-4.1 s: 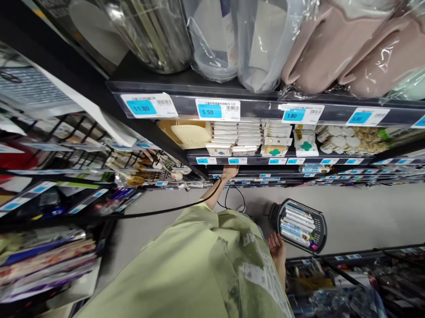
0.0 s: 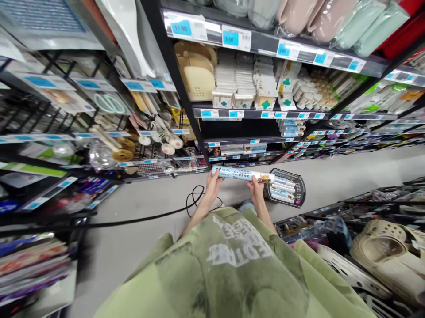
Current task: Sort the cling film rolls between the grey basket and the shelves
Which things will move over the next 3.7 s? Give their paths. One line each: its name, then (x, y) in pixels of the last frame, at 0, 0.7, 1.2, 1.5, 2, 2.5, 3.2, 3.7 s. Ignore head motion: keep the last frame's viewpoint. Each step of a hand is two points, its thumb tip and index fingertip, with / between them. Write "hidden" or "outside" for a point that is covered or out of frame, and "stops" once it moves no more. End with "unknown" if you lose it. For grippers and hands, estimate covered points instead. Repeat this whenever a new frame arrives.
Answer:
blue and white cling film roll: (243, 175) (241, 175) (241, 175) (238, 175) (239, 172) (288, 168) (307, 169) (296, 162)
left hand: (219, 170)/(217, 170) (231, 170)/(229, 169) (228, 169)/(228, 168) (224, 169)/(224, 168) (232, 171)/(226, 171) (262, 161)/(259, 155) (261, 151)/(255, 144) (266, 148)/(263, 142)
right hand: (252, 176)/(255, 173) (234, 178)/(240, 175) (243, 178)/(247, 176) (247, 177)/(251, 176) (252, 175)/(254, 173) (299, 171)/(298, 171) (314, 173)/(312, 174) (304, 165)/(303, 167)

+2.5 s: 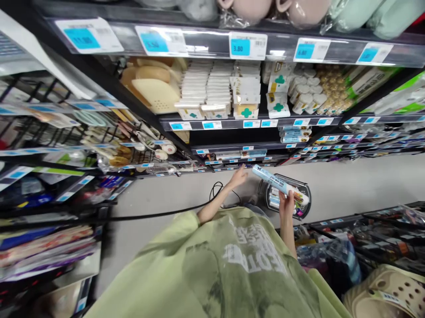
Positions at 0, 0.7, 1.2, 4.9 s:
blue and white cling film roll: (279, 185) (304, 186) (293, 175) hidden
left hand: (249, 174)/(248, 165) (255, 159)/(250, 150) (260, 157)/(258, 149) unknown
right hand: (290, 191)/(291, 189) (312, 193)/(310, 192) (302, 180)/(301, 182) (275, 186)/(273, 190)

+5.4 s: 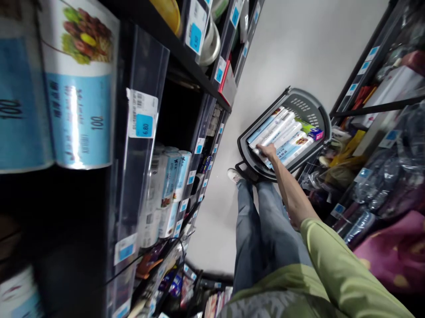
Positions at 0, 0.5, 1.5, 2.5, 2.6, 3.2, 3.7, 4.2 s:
blue and white cling film roll marked 50: (276, 137) (295, 157) hidden hidden outside outside outside outside
right hand: (257, 145)/(264, 146) (274, 180)/(280, 176) unknown

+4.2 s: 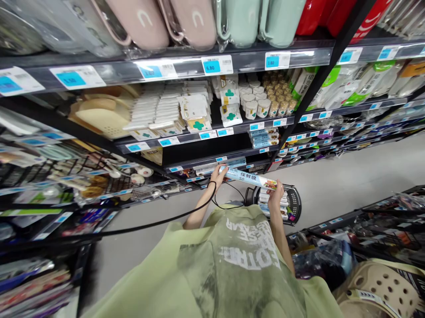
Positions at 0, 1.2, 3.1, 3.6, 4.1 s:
blue and white cling film roll marked 50: (249, 178) (263, 188) (225, 129) (228, 131) (231, 133)
left hand: (228, 167)/(226, 166) (250, 191)/(261, 189) (225, 134)/(226, 136) unknown
right hand: (279, 179)/(276, 184) (276, 195)/(274, 198) (251, 206)/(247, 211) (250, 204)/(247, 208) (253, 204)/(250, 206)

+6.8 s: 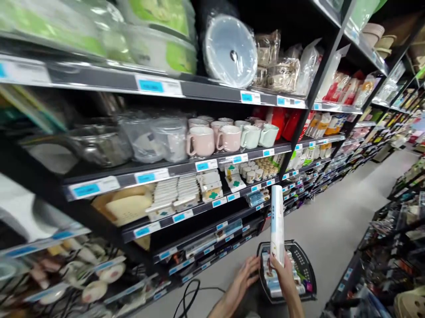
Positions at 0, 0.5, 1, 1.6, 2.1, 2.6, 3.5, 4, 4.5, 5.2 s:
blue and white roll marked 100: (277, 225) (192, 280) (163, 306) outside (161, 314) (176, 312) (171, 314) outside (173, 317) (204, 307)
left hand: (246, 263)/(257, 254) (182, 273)/(189, 266) (154, 309)/(162, 276) outside/(146, 294) outside/(148, 291) outside/(142, 295) outside/(134, 289) outside/(133, 295) outside/(138, 293) outside/(159, 296)
right hand: (270, 255)/(271, 251) (235, 296)/(234, 275) (211, 310)/(225, 286) (211, 303)/(228, 272) (217, 295)/(230, 272) (238, 288)/(245, 273) (232, 292)/(242, 277) unknown

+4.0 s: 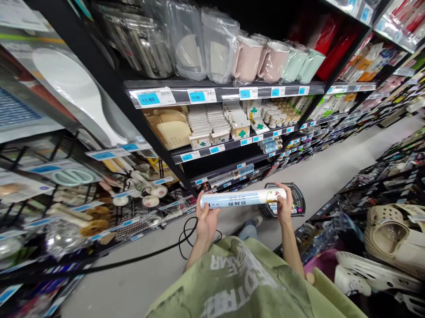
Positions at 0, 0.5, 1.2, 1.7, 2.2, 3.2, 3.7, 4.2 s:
blue and white roll marked 100: (243, 198) (245, 196) (259, 197) (262, 199) (264, 205) (269, 216) (266, 215) (272, 215)
left hand: (206, 201)/(203, 191) (210, 201)/(206, 190) (222, 205)/(220, 194) (227, 208)/(227, 199) (232, 212)/(232, 204) (237, 228)/(235, 212) (242, 230)/(240, 218) (245, 229)/(248, 216)

